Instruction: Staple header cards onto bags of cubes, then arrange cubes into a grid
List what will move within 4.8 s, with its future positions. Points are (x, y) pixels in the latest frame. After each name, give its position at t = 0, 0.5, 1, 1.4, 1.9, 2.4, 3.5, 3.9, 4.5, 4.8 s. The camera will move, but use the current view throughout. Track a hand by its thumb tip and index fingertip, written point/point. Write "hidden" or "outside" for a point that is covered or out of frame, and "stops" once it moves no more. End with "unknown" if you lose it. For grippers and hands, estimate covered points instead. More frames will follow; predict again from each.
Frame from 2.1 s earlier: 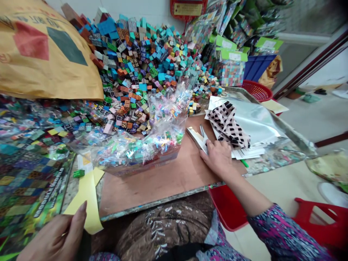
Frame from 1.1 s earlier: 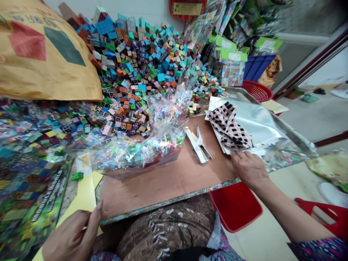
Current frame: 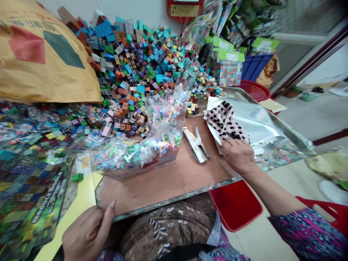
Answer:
printed Module World header card: hidden (243, 130) (221, 187) (219, 166) (162, 189) (158, 191) (162, 197) (162, 198) (159, 203) (159, 195)
header card with white inside: hidden (243, 130) (221, 187) (219, 166) (162, 189) (158, 191) (162, 197) (162, 198) (159, 203) (159, 195)
left hand: (115, 206)/(105, 226) (118, 209)/(108, 228) (153, 236)/(148, 188) (164, 230)/(166, 192) (126, 205)/(129, 206) (128, 206)/(133, 197) (138, 222)/(150, 206) (136, 224)/(148, 207) (132, 221)/(140, 211) (135, 206)/(138, 211)
right hand: (224, 144)/(224, 148) (259, 130)/(266, 142) (283, 195)/(281, 195) (259, 149)/(258, 146) (199, 180)/(201, 159) (190, 185)/(183, 180) (184, 204)/(173, 196) (185, 206)/(172, 197) (190, 203)/(180, 204) (190, 187)/(186, 194)

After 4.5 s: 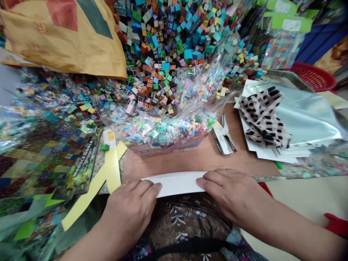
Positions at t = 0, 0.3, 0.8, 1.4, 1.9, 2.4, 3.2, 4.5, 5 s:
printed Module World header card: (178, 183) (178, 176) (179, 181) (178, 176) (177, 174) (174, 173) (174, 173) (173, 173) (173, 166)
header card with white inside: (178, 183) (178, 176) (179, 181) (178, 176) (177, 174) (174, 173) (174, 173) (173, 173) (173, 166)
left hand: (152, 193)/(159, 186) (155, 180)/(156, 185) (153, 198)/(163, 189) (156, 190)/(159, 194) (160, 181)/(158, 178) (157, 175)/(154, 172) (161, 187)/(161, 168) (152, 193)/(149, 169) (145, 188)/(134, 169)
right hand: (210, 189)/(199, 188) (212, 174)/(207, 180) (205, 185)/(196, 184) (206, 185)/(201, 188) (191, 171)/(201, 168) (190, 162)/(198, 162) (180, 194)/(172, 169) (198, 181)/(194, 160) (203, 175)/(198, 163)

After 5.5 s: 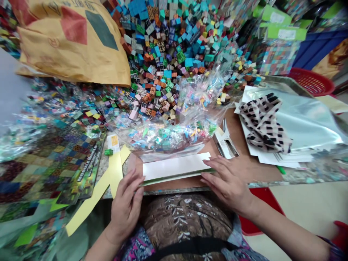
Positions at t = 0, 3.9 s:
printed Module World header card: (176, 173) (169, 126)
header card with white inside: (176, 173) (185, 175)
left hand: (139, 188)/(144, 178) (118, 132)/(119, 101)
right hand: (206, 178)/(204, 177) (229, 112)/(220, 102)

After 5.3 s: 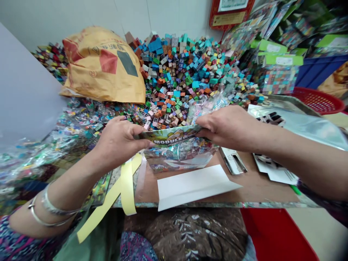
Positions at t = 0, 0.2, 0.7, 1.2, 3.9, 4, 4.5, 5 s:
silver plier stapler: (233, 160) (233, 160) (233, 160) (233, 160) (180, 83) (145, 90) (140, 103) (147, 96)
printed Module World header card: (173, 136) (173, 136) (172, 137) (172, 136) (177, 142) (177, 141) (181, 138) (181, 137)
clear bag of cubes: (179, 154) (178, 156) (176, 157) (178, 157) (170, 158) (168, 160) (167, 161) (169, 160)
left hand: (154, 143)/(144, 146) (153, 143)/(146, 146) (151, 148)/(145, 124) (153, 146)/(149, 138) (146, 146)/(142, 141) stops
right hand: (202, 131)/(204, 131) (185, 138)/(187, 135) (172, 138)/(170, 140) (165, 140)/(165, 141) (161, 26)/outside (105, 40)/(135, 30) (104, 81)/(134, 43) (119, 91)/(136, 43)

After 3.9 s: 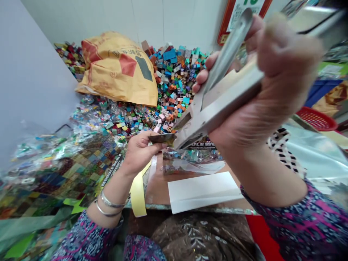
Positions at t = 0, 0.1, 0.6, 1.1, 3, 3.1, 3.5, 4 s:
silver plier stapler: (231, 91) (207, 93) (186, 105) (185, 99) hidden (251, 97) (237, 106) (234, 99)
printed Module World header card: (198, 144) (198, 143) (203, 140) (202, 139) (203, 137) (204, 136) (202, 137) (199, 138)
clear bag of cubes: (193, 158) (191, 160) (191, 161) (192, 160) (201, 159) stops
left hand: (168, 145)/(163, 140) (169, 145)/(164, 140) (168, 144)/(164, 140) (168, 146)/(163, 138) (190, 141)/(180, 135) (196, 139)/(185, 138) (197, 140)/(187, 140) (194, 144)/(192, 138)
right hand: (233, 46)/(231, 21) (203, 54)/(208, 47) (165, 83)/(186, 54) (161, 92)/(182, 54) unknown

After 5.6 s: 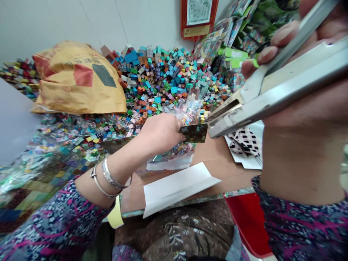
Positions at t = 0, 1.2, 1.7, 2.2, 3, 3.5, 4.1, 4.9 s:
silver plier stapler: (272, 87) (201, 92) (203, 92) (225, 119) (250, 150) (213, 152) (217, 156) (217, 156)
printed Module World header card: (163, 138) (159, 140) (159, 141) (158, 138) (166, 136) (160, 139) (155, 141) (154, 142)
clear bag of cubes: (167, 157) (167, 159) (167, 159) (168, 157) (171, 152) (166, 153) (163, 155) (159, 158)
left hand: (182, 136)/(176, 137) (178, 138)/(175, 139) (178, 138)/(175, 139) (184, 135)/(177, 135) (161, 138)/(159, 128) (141, 142)/(137, 135) (125, 152)/(113, 137) (136, 171)/(130, 161)
right hand: (346, 13)/(313, 3) (185, 82)/(197, 71) (191, 81)/(197, 74) unknown

